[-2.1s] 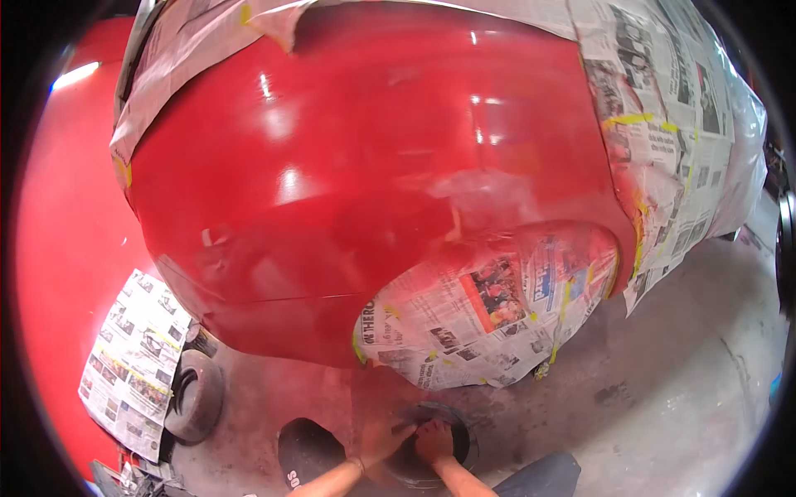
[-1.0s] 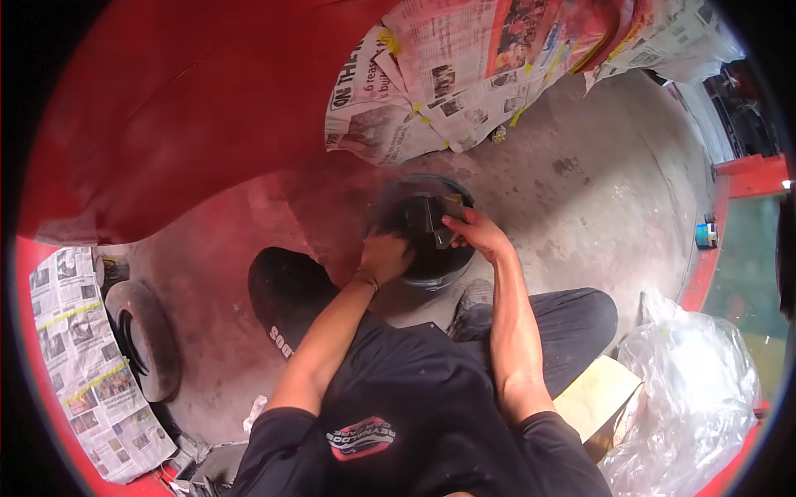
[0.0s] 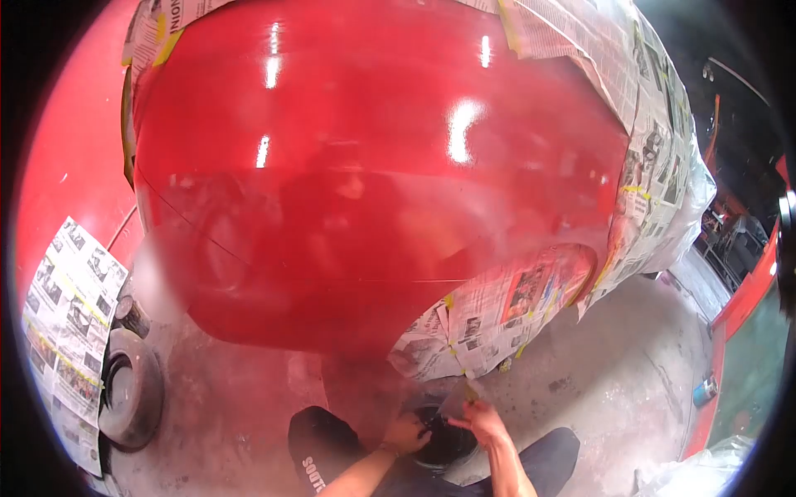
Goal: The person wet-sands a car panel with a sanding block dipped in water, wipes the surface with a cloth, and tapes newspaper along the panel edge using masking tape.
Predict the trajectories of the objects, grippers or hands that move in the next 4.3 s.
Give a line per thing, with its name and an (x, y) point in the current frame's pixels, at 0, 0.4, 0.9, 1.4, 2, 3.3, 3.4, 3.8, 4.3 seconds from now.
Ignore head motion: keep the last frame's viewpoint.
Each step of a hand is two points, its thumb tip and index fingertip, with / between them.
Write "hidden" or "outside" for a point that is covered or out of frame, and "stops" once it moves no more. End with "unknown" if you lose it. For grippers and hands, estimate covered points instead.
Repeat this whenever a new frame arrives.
sanding block with dark sandpaper: (463, 399) (568, 136) (488, 93) (530, 86) (477, 72) (412, 56) (422, 65) (494, 69) (255, 40)
right hand: (463, 402)/(460, 399) (556, 142)/(569, 113) (467, 103)/(473, 67) (514, 104)/(523, 76) (464, 98)/(462, 62) (414, 81)/(394, 49) (411, 84)/(407, 48) (479, 89)/(481, 56) (272, 66)/(253, 27)

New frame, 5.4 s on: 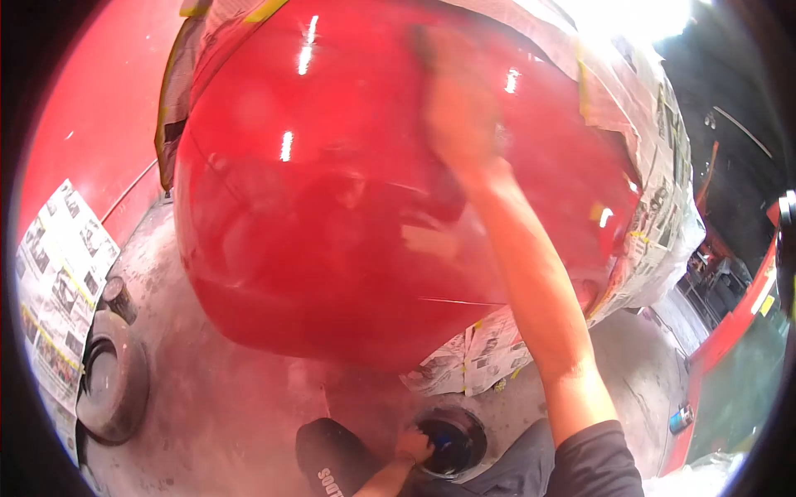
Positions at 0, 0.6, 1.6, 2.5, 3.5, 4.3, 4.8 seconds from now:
sanding block with dark sandpaper: (433, 47) (579, 126) (495, 396) (494, 392) (504, 381) (503, 374) (498, 372)
long newspaper masking sheet: (587, 68) (587, 68) (574, 71) (595, 51) (630, 109) (630, 96) (614, 73)
left hand: (431, 444)/(423, 441) (440, 442)/(431, 438) (599, 77)/(603, 68) (634, 110)/(642, 110) (656, 189)/(656, 185) (647, 166)/(661, 152) (650, 138)/(658, 131)
right hand: (442, 67)/(444, 26) (561, 137)/(571, 105) (498, 401)/(491, 385) (496, 403)/(495, 381) (508, 394)/(504, 375) (508, 389)/(509, 369) (502, 394)/(499, 376)

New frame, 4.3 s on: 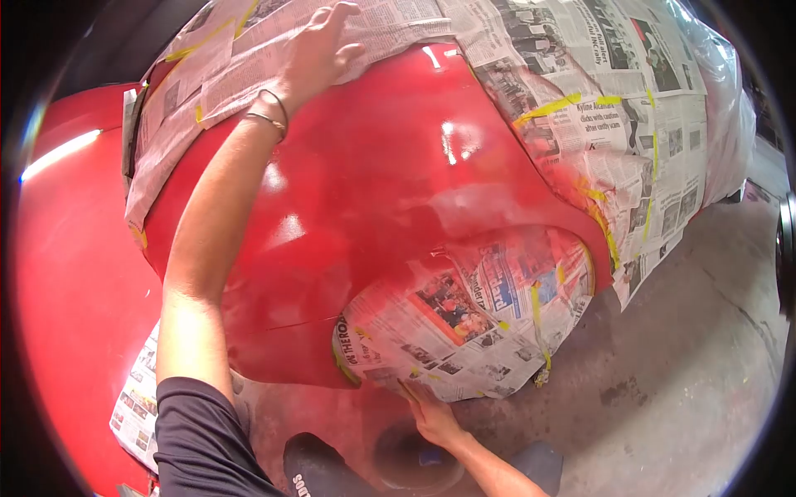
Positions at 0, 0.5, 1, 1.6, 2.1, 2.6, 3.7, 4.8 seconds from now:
sanding block with dark sandpaper: (393, 385) (389, 383) (422, 392) (416, 385) (407, 384) (403, 386) (387, 398) (391, 397)
long newspaper masking sheet: (236, 75) (229, 73) (341, 11) (304, 33) (301, 25) (307, 25) (254, 69) (237, 74)
left hand: (368, 47)/(362, 13) (344, 21)/(347, 0) (343, 38)/(341, 18) (302, 47)/(303, 32) (285, 44)/(287, 35) (290, 41)/(300, 24) (258, 77)/(256, 59) (377, 25)/(341, 29)
right hand: (411, 402)/(405, 379) (402, 407)/(393, 387) (421, 411)/(417, 383) (421, 399)/(417, 374) (413, 396)/(410, 374) (414, 398)/(408, 374) (389, 406)/(388, 395) (397, 405)/(392, 388)

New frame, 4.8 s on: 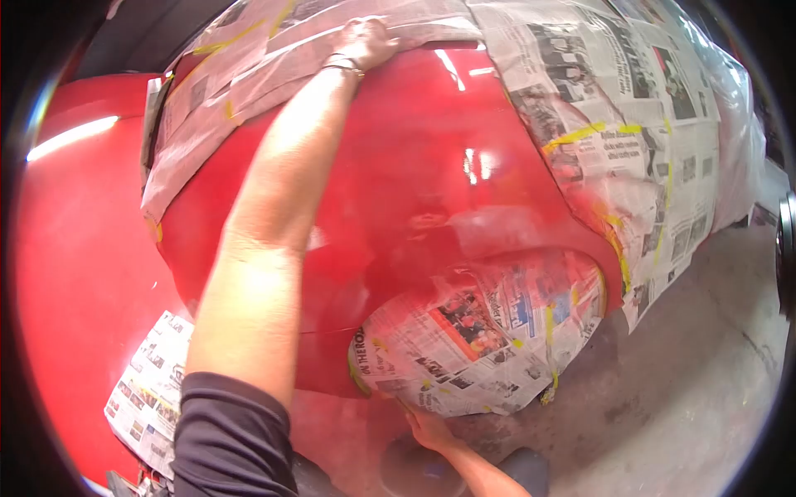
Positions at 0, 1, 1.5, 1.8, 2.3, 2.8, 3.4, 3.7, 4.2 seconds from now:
sanding block with dark sandpaper: (403, 409) (379, 441) (373, 438) (368, 440) (372, 441) (376, 440) (379, 443) (379, 442) (391, 442)
long newspaper masking sheet: (274, 75) (229, 107) (199, 133) (216, 118) (204, 132) (200, 133) (202, 135) (210, 126) (239, 93)
left hand: (418, 41)/(381, 41) (157, 204)/(155, 183) (140, 224)/(139, 215) (152, 219)/(151, 213) (143, 222)/(150, 222) (148, 227)/(148, 227) (138, 215)/(139, 214) (147, 218)/(150, 218) (144, 173)/(143, 167)
right hand: (409, 416)/(405, 399) (386, 442)/(385, 446) (380, 437)/(380, 436) (373, 438)/(373, 441) (377, 442)/(379, 441) (381, 440)/(383, 439) (383, 442)/(385, 442) (385, 443)/(387, 445) (397, 449)/(399, 436)

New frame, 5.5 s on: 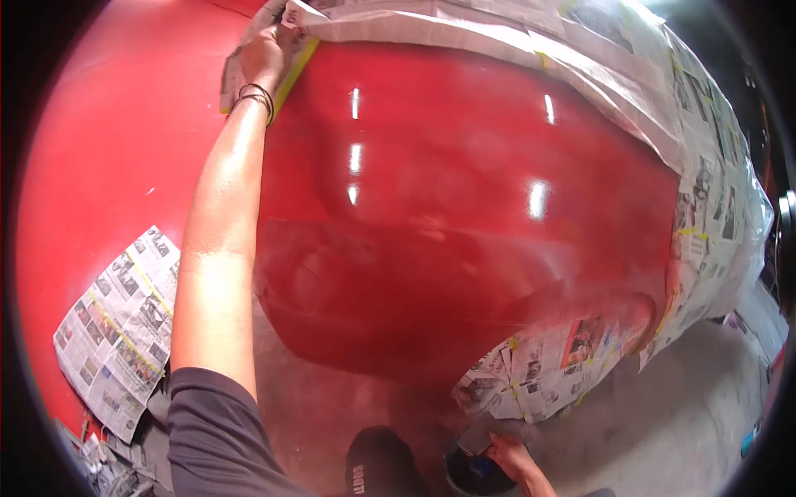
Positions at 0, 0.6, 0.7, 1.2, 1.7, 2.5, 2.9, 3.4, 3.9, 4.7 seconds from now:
sanding block with dark sandpaper: (479, 436) (481, 437) (481, 437) (483, 436) (479, 432) (569, 349) (586, 332) (655, 230) (662, 224) (671, 181)
long newspaper masking sheet: (541, 47) (539, 43) (540, 44) (530, 50) (531, 50) (545, 75) (582, 35) (609, 37) (565, 48) (603, 42)
left hand: (295, 28)/(288, 29) (249, 48)/(264, 41) (257, 45)/(269, 39) (297, 45)/(287, 38) (288, 62)/(262, 52) (340, 85)/(340, 64) (578, 55)/(595, 53) (575, 36)/(597, 39) (624, 77)/(634, 71) (624, 75)/(636, 76)
right hand: (488, 441)/(483, 441) (495, 433)/(488, 441) (495, 433)/(488, 439) (492, 438)/(485, 441) (496, 429)/(484, 438) (584, 350)/(580, 335) (597, 329)/(593, 312) (669, 226)/(663, 225) (669, 219)/(671, 220) (662, 171)/(676, 177)

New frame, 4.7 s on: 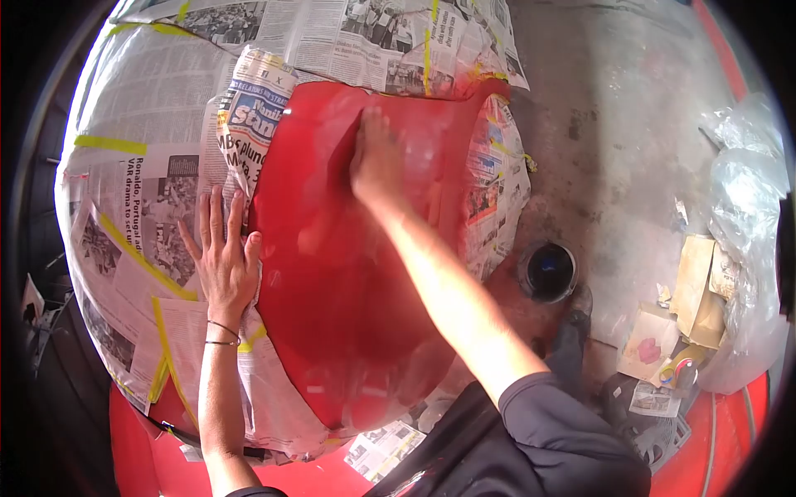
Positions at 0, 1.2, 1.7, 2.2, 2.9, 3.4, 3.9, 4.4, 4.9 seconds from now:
sanding block with dark sandpaper: (374, 129) (382, 156) (380, 126) (370, 238) (358, 313) (353, 380) (357, 396) (352, 397) (355, 418)
long newspaper masking sheet: (246, 304) (242, 307) (244, 318) (250, 327) (286, 406) (248, 407) (268, 427) (273, 436) (275, 441)
left hand: (253, 231)/(237, 192) (255, 231)/(237, 191) (254, 232)/(237, 193) (255, 233)/(237, 197) (290, 346)/(288, 330) (227, 394)/(241, 382) (255, 419)/(260, 409) (264, 423)/(266, 416) (280, 435)/(276, 423)
right hand: (360, 144)/(369, 113) (371, 177)/(373, 137) (374, 146)/(367, 107) (364, 255)/(348, 227) (350, 325)/(333, 308) (348, 395)/(333, 386) (357, 406)/(340, 400) (352, 406)/(334, 398) (351, 419)/(338, 417)

